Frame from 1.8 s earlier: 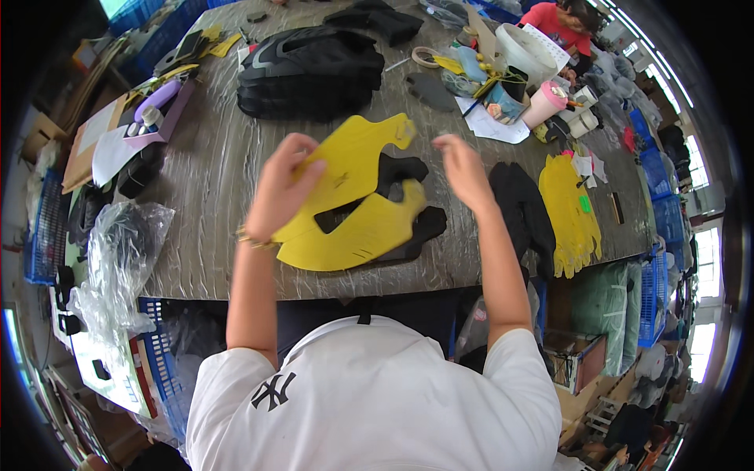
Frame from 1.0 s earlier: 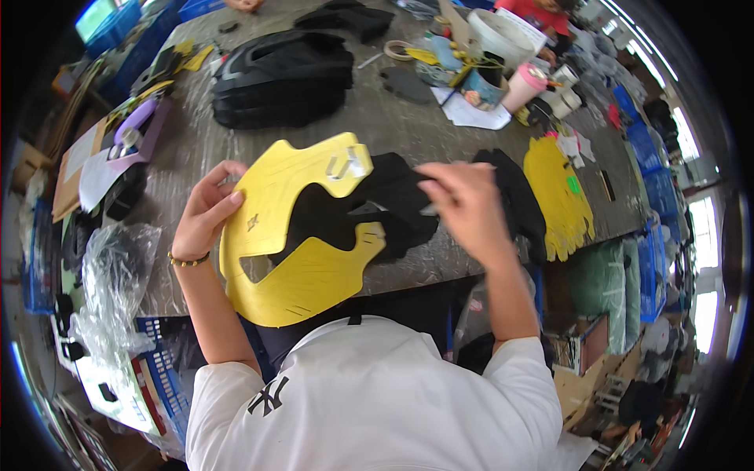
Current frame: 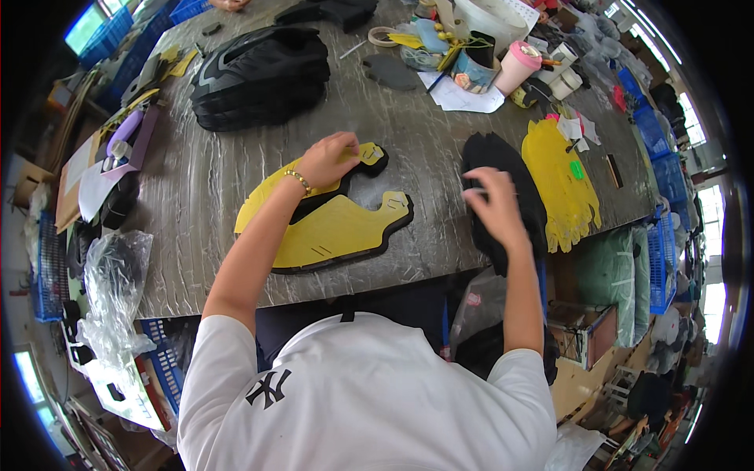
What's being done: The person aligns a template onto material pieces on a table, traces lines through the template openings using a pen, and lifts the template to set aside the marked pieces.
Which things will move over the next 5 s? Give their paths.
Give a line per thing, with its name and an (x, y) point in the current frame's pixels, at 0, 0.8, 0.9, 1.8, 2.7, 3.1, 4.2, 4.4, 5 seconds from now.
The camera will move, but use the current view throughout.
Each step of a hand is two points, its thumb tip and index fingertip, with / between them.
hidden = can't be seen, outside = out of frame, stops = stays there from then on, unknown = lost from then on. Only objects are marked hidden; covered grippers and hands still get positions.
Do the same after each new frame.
thin silver pen: hidden (406, 218) (406, 217) (392, 171) (392, 161) (393, 157) (394, 143) (396, 147) (406, 137)
right hand: (468, 196)/(471, 177) (405, 229)/(402, 210) (405, 228)/(403, 210) (398, 169)/(388, 163) (406, 148)/(409, 146) (392, 165)/(389, 151) (380, 148)/(386, 150) (383, 150)/(388, 153) (391, 138)/(395, 142)

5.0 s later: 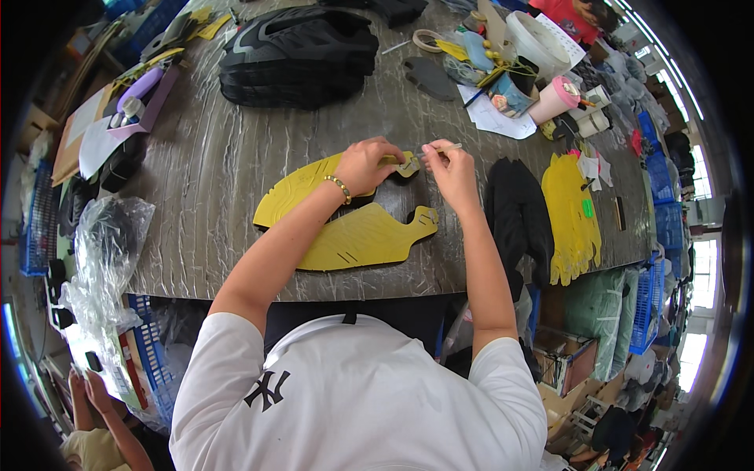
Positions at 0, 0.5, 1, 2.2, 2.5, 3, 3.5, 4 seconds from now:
yellow U-shaped template: (353, 232) (355, 231) (299, 199) stops
thin silver pen: (439, 150) (446, 160) (428, 226) (436, 228) (467, 221) (446, 221) (448, 216) (461, 220)
left hand: (392, 171)/(400, 163) (392, 170)/(400, 163) (413, 239)/(410, 226) (413, 239)/(417, 226) (412, 240)/(418, 229) (412, 241)/(414, 232) (412, 240)/(424, 224) (411, 240)/(423, 226)
right hand: (426, 148)/(427, 152) (434, 159)/(434, 166) (427, 240)/(433, 220) (438, 234)/(437, 229) (456, 216)/(448, 222) (433, 219)/(434, 217) (434, 215)/(434, 212) (447, 217)/(447, 217)

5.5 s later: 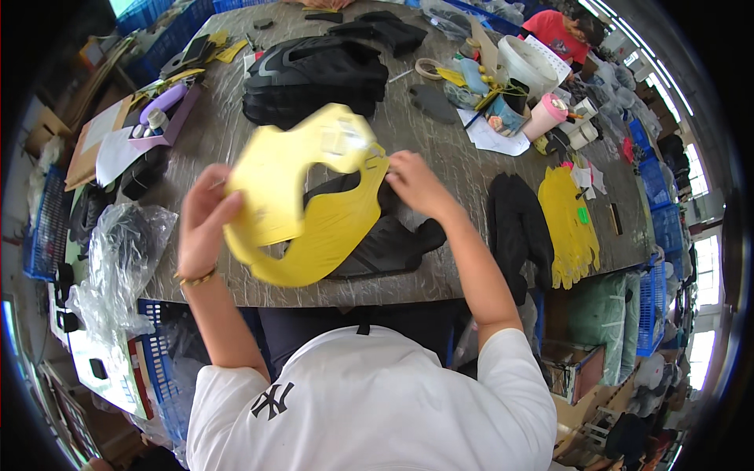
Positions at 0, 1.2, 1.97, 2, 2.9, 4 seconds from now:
yellow U-shaped template: (273, 188) (228, 237) (226, 240) (230, 237) (354, 242) (363, 243)
thin silver pen: hidden (349, 183) (364, 174) (373, 180) hidden hidden
black fabric shoe upper: (383, 235) (328, 215) (335, 212) (338, 214) (510, 227) (518, 224)
left hand: (239, 194)/(236, 178) (201, 238)/(199, 220) (208, 238)/(208, 221) (210, 236)/(211, 218) (364, 184)/(368, 162) (396, 186)/(394, 177)
right hand: (391, 178)/(382, 164) (342, 200)/(330, 177) (354, 199)/(351, 188) (358, 201)/(355, 191) (532, 203)/(539, 196) (433, 256)/(434, 236)

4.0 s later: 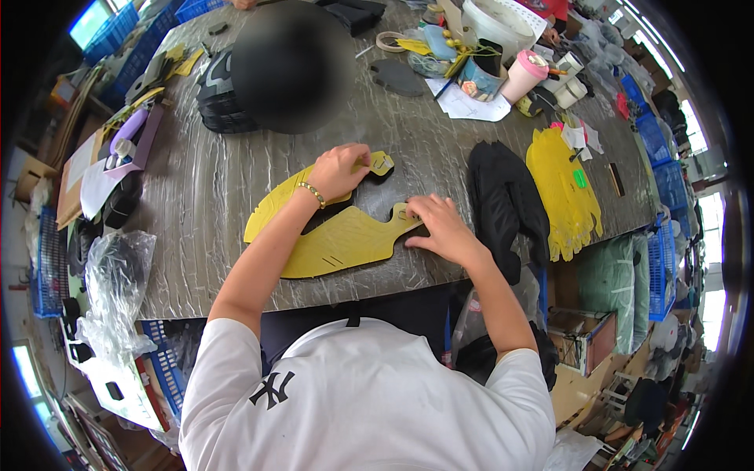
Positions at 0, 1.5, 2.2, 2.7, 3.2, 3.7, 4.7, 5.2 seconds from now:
yellow U-shaped template: (338, 235) (344, 237) (345, 237) (344, 237) (284, 215) stops
thin silver pen: hidden (403, 158) (412, 148) (424, 157) (444, 209) (434, 213) (426, 206) (444, 212)
left hand: (366, 171)/(364, 162) (370, 171)/(370, 165) (371, 173)/(376, 163) (371, 172)/(377, 164) (400, 238)/(396, 226) (399, 236)/(397, 229) (397, 237)/(407, 223) (400, 236)/(410, 223)
right hand: (413, 241)/(412, 219) (391, 157)/(394, 161) (397, 147)/(400, 151) (410, 156)/(412, 163) (440, 211)/(438, 206) (419, 212)/(420, 212) (418, 205)/(420, 205) (428, 213)/(430, 211)

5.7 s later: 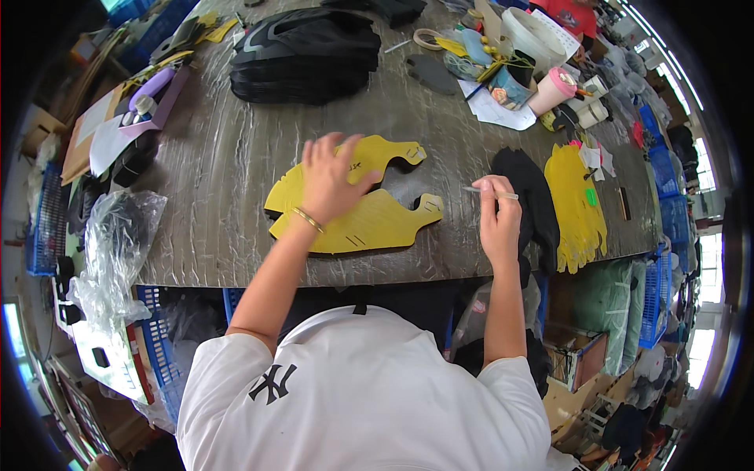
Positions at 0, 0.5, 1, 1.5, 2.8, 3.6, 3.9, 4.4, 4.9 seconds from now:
yellow U-shaped template: (359, 221) (356, 216) (216, 270) (270, 189) (358, 218) stops
thin silver pen: (491, 192) hidden hidden hidden hidden (440, 149) (429, 145) (430, 152) (440, 142)
black fabric shoe upper: hidden (391, 166) (343, 181) (382, 191) (526, 202) stops
left hand: (377, 173)/(364, 138) (345, 163)/(331, 137) (158, 205)/(157, 194) (253, 159)/(265, 139) (393, 158)/(391, 150) (394, 159)/(393, 152) (396, 159)/(394, 153) (394, 160)/(395, 153) (395, 160)/(402, 153)
right hand: (484, 184)/(478, 186) (473, 149)/(464, 150) (361, 163)/(350, 142) (444, 199)/(445, 183) (429, 229)/(434, 213) (428, 144)/(427, 148) (415, 144)/(419, 147) (417, 152)/(419, 155) (426, 140)/(426, 143)

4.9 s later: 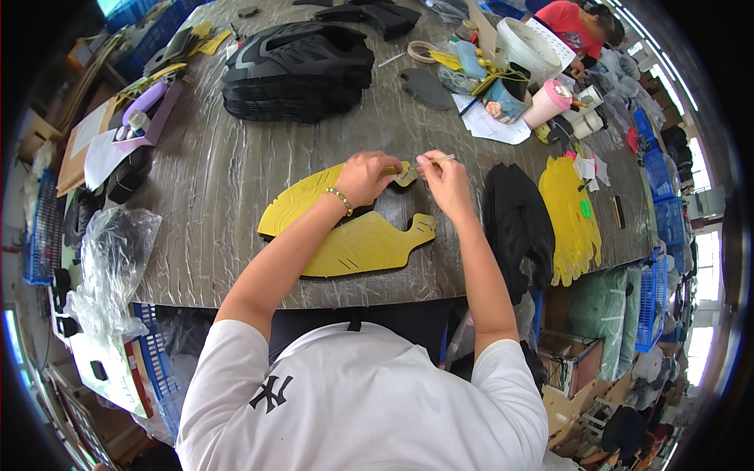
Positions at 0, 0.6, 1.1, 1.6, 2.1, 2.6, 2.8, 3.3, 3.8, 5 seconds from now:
yellow U-shaped template: (357, 239) (357, 238) (300, 212) (301, 213) (301, 213) (301, 213) (303, 212) (359, 238) (354, 233) (228, 211)
thin silver pen: (435, 160) (461, 183) (459, 228) (440, 226) (445, 223) (455, 224) (458, 227) (478, 216) (472, 177) (407, 184)
left hand: (390, 179)/(397, 172) (393, 178)/(397, 169) (413, 247)/(410, 234) (412, 245)/(411, 235) (413, 246)/(422, 233) (413, 246)/(421, 233) (415, 245)/(422, 233) (367, 193)/(352, 162) (349, 192)/(333, 158) (202, 196)/(205, 172)
right hand: (421, 159)/(421, 161) (446, 180)/(444, 182) (447, 224)/(446, 223) (429, 223)/(428, 223) (433, 221)/(434, 218) (444, 221)/(443, 223) (444, 225)/(445, 225) (466, 209)/(463, 212) (461, 171)/(463, 174) (374, 193)/(372, 185)

